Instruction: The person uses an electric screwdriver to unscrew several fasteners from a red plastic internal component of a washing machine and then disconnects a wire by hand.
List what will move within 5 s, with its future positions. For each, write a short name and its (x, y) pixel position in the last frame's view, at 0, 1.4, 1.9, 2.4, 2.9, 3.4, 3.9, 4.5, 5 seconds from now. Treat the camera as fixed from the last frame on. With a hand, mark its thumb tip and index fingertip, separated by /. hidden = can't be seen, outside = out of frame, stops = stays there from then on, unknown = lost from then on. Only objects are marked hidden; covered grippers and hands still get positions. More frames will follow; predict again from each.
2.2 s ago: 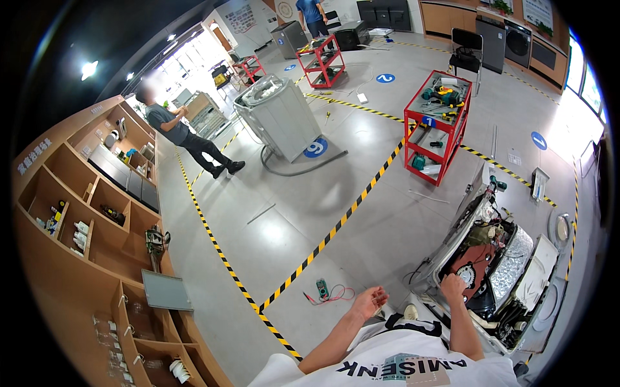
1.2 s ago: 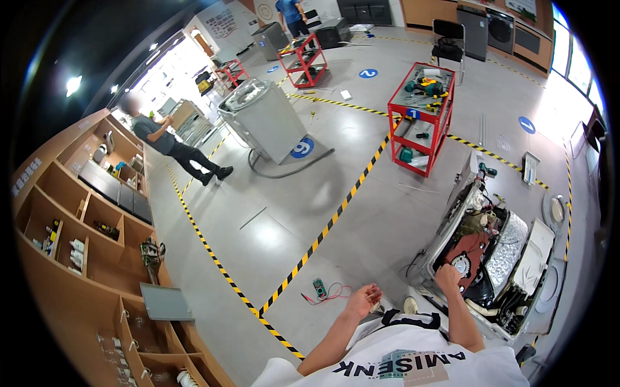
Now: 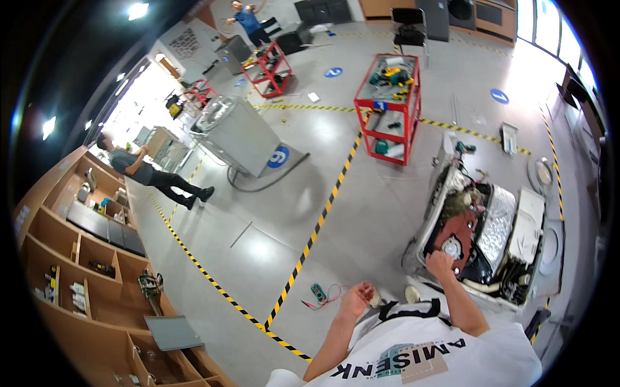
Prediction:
left hand: (360, 284)/(364, 284) (358, 283)/(362, 282) (354, 279)/(360, 278) (365, 274)/(368, 274) (377, 285)/(377, 285) (337, 373)/(337, 373) (343, 374)/(347, 375) (406, 365)/(412, 365) (436, 330)/(444, 329)
right hand: (430, 255)/(435, 260) (455, 268)/(456, 270) (453, 270)/(453, 272) (451, 270)/(451, 270) (445, 272)/(450, 273) (459, 266)/(465, 268) (477, 251)/(481, 252) (442, 213)/(447, 213) (432, 196)/(439, 195)

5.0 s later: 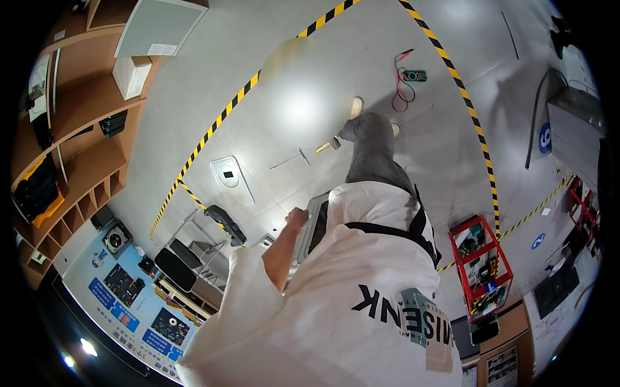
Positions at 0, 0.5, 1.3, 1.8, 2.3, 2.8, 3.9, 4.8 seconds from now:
left hand: (306, 213)/(301, 215) (262, 141)/(262, 140) (431, 125)/(427, 119) (510, 166)/(510, 163) (497, 265)/(498, 260) (489, 285)/(489, 283) (484, 281)/(484, 281) (467, 295)/(465, 302)
right hand: (415, 284)/(411, 285) (350, 276)/(350, 280) (350, 271)/(343, 270) (339, 268)/(332, 262) (338, 267)/(330, 261) (367, 271)/(359, 265) (491, 217)/(489, 206) (484, 152)/(481, 142)

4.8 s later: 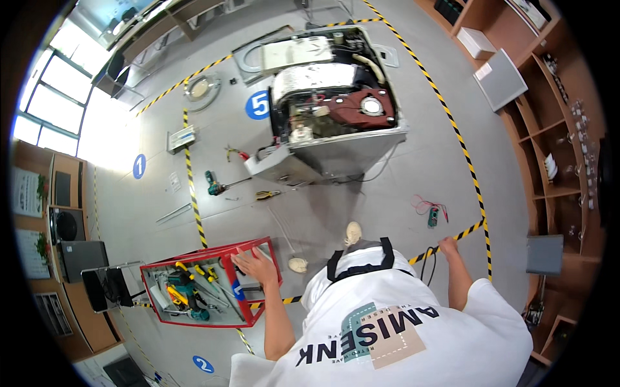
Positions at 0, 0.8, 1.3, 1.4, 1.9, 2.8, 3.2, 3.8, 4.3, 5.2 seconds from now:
left hand: (255, 250)/(238, 249) (380, 100)/(375, 93) (364, 99)/(351, 98) (361, 100)/(348, 101) (379, 96)/(370, 98) (368, 134)/(366, 146) (381, 122)/(379, 131) (384, 119)/(390, 124) (387, 114)/(391, 117) (382, 110)/(388, 111)
right hand: (440, 243)/(444, 242) (439, 267)/(438, 271) (462, 234)/(460, 238) (464, 223)/(462, 229) (469, 136)/(469, 142) (462, 53)/(463, 56) (428, 31)/(430, 33) (376, 7)/(378, 8) outside (306, 12)/(309, 12)

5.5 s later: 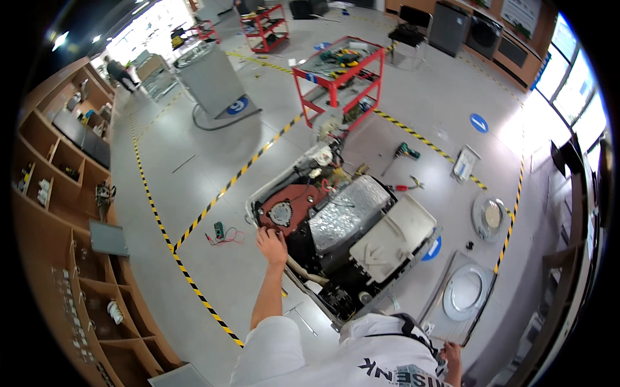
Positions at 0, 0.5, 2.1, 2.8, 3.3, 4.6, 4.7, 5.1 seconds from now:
left hand: (280, 234)/(275, 232) (276, 235)/(273, 234) (394, 198)/(384, 191) (379, 143)/(368, 137) (401, 127)/(392, 126) (389, 134)/(390, 139) (404, 142)/(407, 147) (421, 145)/(423, 151)
right hand: (447, 345)/(444, 347) (442, 353)/(440, 356) (503, 270)/(501, 274) (485, 162)/(485, 166) (460, 114)/(461, 118) (331, 66)/(337, 62) (330, 68)/(337, 64) (338, 63)/(342, 59)

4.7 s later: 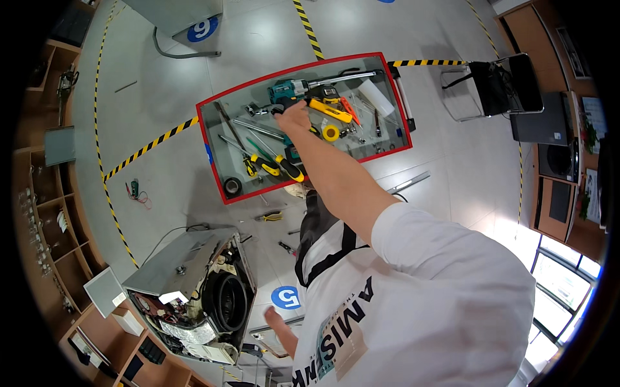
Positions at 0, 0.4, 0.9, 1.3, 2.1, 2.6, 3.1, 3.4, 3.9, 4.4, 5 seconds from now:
teal cordless impact driver with long socket extension: (289, 97) (294, 101) (394, 113) (475, 160) (243, 271) (149, 312) (84, 262) (81, 262) (96, 299) (87, 287) (68, 276)
left hand: (269, 305)/(271, 305) (297, 302)/(296, 304) (260, 223)/(261, 220) (249, 158)/(263, 145) (234, 298)/(237, 293) (194, 327)/(196, 323) (150, 310)/(149, 305) (151, 314)/(152, 309) (176, 333)/(176, 328) (156, 321)/(155, 317) (128, 294)/(125, 292)
right hand: (281, 114)/(307, 104) (293, 125)/(315, 110) (384, 138)/(378, 120) (481, 193)/(435, 159) (286, 243)/(271, 226) (176, 272)/(178, 252) (100, 220)/(110, 214) (98, 242)/(104, 237) (103, 279)/(100, 273) (90, 272)/(96, 270) (69, 264)/(70, 265)

